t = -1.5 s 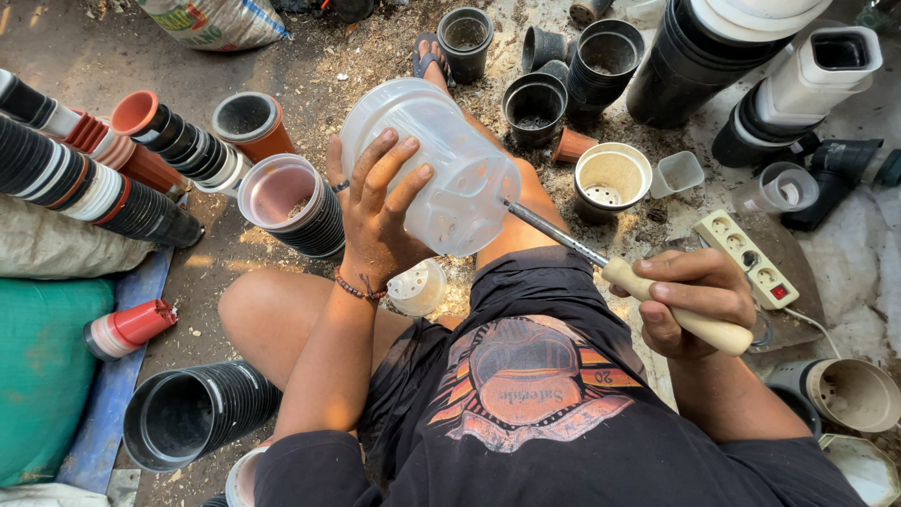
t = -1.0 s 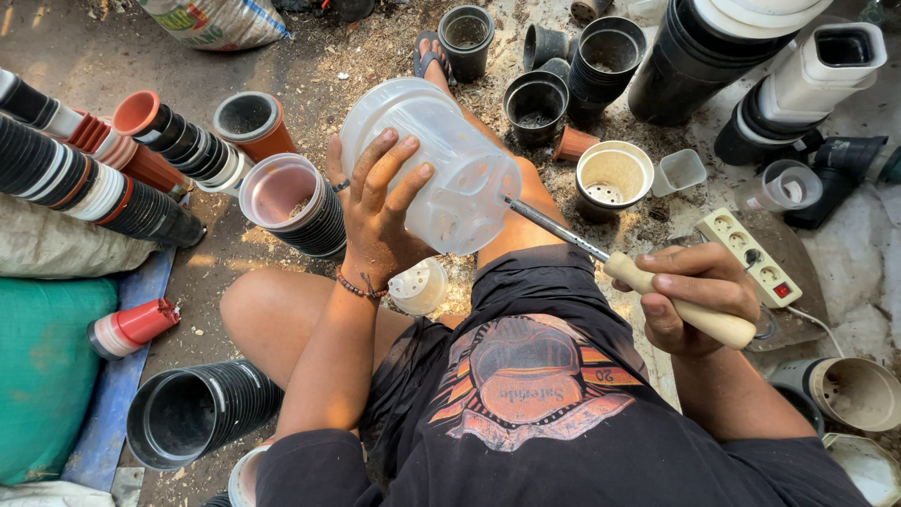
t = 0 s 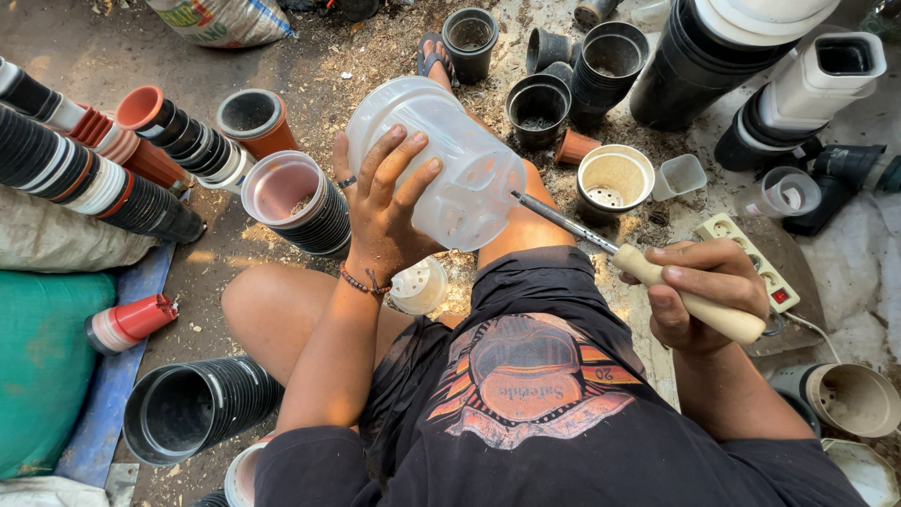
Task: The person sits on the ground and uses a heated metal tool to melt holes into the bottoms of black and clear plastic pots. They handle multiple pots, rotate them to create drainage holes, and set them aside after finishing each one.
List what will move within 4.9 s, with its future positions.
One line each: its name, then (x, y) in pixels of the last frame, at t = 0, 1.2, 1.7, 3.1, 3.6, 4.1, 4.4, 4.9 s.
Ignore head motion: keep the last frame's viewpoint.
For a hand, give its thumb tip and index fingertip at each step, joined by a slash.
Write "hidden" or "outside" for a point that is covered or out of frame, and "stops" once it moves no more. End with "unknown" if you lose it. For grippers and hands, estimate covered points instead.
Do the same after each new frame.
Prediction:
soldering iron with cream handle: (638, 265) (630, 269) (625, 274) (617, 278) stops
left hand: (480, 223)/(437, 164) (480, 229)/(439, 164) (477, 230)/(433, 161) (476, 226)/(413, 158) stops
right hand: (658, 285)/(670, 270) (644, 293)/(662, 276) (639, 298)/(654, 285) stops

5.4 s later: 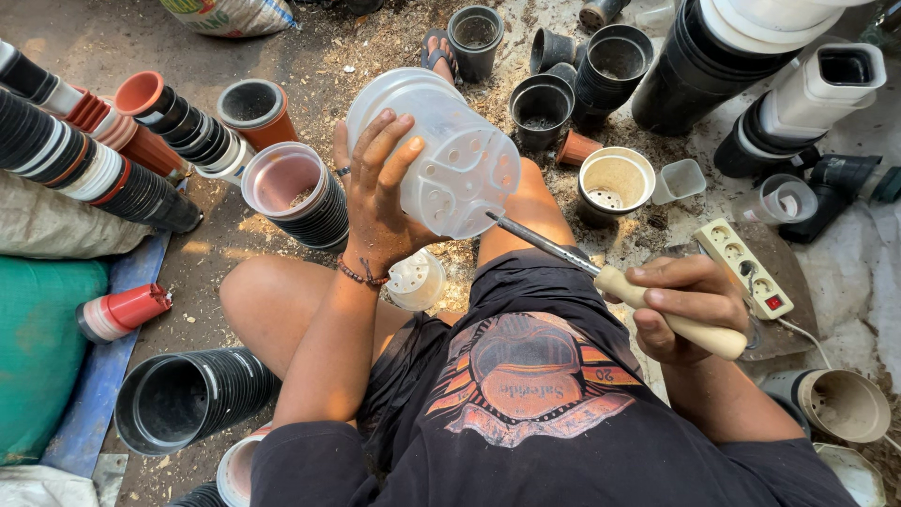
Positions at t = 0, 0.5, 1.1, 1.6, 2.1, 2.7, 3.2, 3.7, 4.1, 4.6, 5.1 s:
soldering iron with cream handle: (617, 283) (609, 283) (605, 287) (604, 285) (607, 282) (607, 280) (609, 280) (608, 281) (603, 287) (621, 288) (599, 291)
left hand: (477, 220)/(418, 145) (481, 220)/(426, 147) (483, 219)/(428, 147) (480, 222)/(425, 147) (481, 221)/(425, 146) (481, 222)/(427, 147) (483, 222)/(431, 144) (483, 222)/(436, 149) (483, 223)/(435, 149) (478, 222)/(420, 143) (481, 226)/(431, 146)
right hand: (646, 315)/(656, 294) (633, 317)/(643, 292) (624, 316)/(634, 298) (623, 313)/(637, 295) (625, 308)/(639, 291) (626, 308)/(640, 289) (626, 309)/(640, 289) (625, 311)/(636, 292) (619, 319)/(628, 301) (650, 323)/(663, 301) (623, 327)/(633, 304)

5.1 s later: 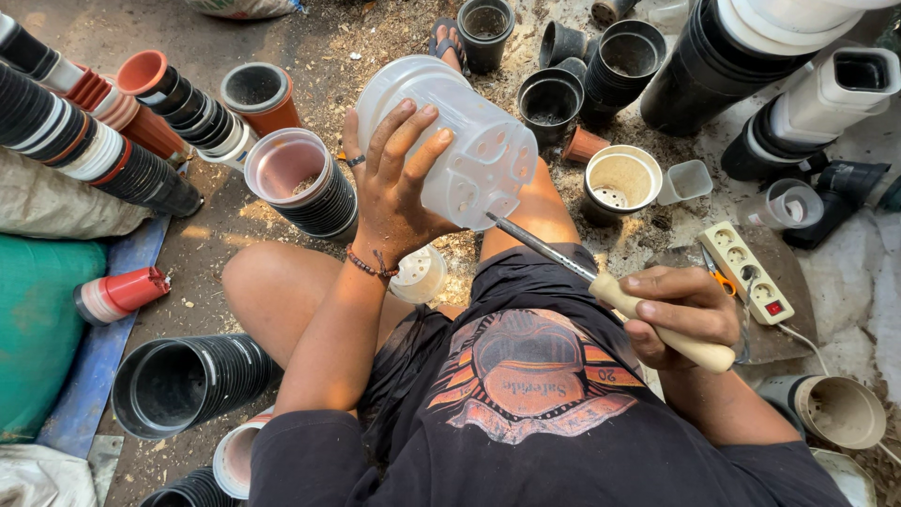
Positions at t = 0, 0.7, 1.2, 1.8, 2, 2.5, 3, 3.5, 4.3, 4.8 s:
clear round plastic pot: (446, 142) (451, 143) (452, 146) (453, 149) (456, 152) (458, 151) (457, 153) (463, 154) stops
left hand: (491, 222)/(446, 138) (493, 220)/(452, 140) (493, 223)/(454, 140) (495, 225)/(456, 140) (493, 226)/(457, 142) (494, 226)/(459, 142) (491, 228)/(460, 143) (495, 228)/(470, 147) stops
right hand: (633, 329)/(645, 306) (625, 329)/(635, 305) (626, 325)/(637, 305) (626, 324)/(639, 304) (624, 324)/(638, 305) (616, 326)/(631, 311) (612, 333)/(628, 320) (633, 325)/(645, 306) (620, 312)/(636, 300) (628, 313)/(640, 298)

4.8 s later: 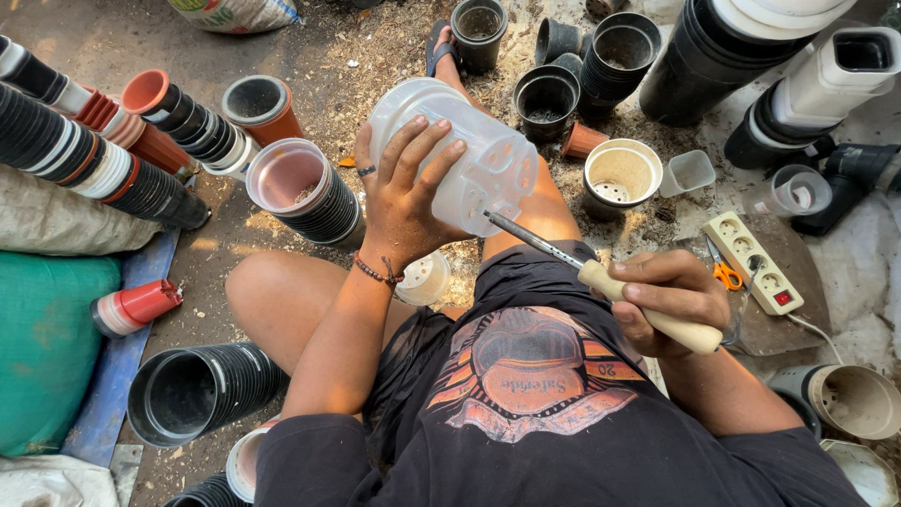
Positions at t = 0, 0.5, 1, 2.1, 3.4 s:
right hand: (622, 303)/(634, 288) (615, 310)/(628, 294) (641, 313)/(649, 293) (623, 311)/(634, 294) (619, 314)/(634, 298)

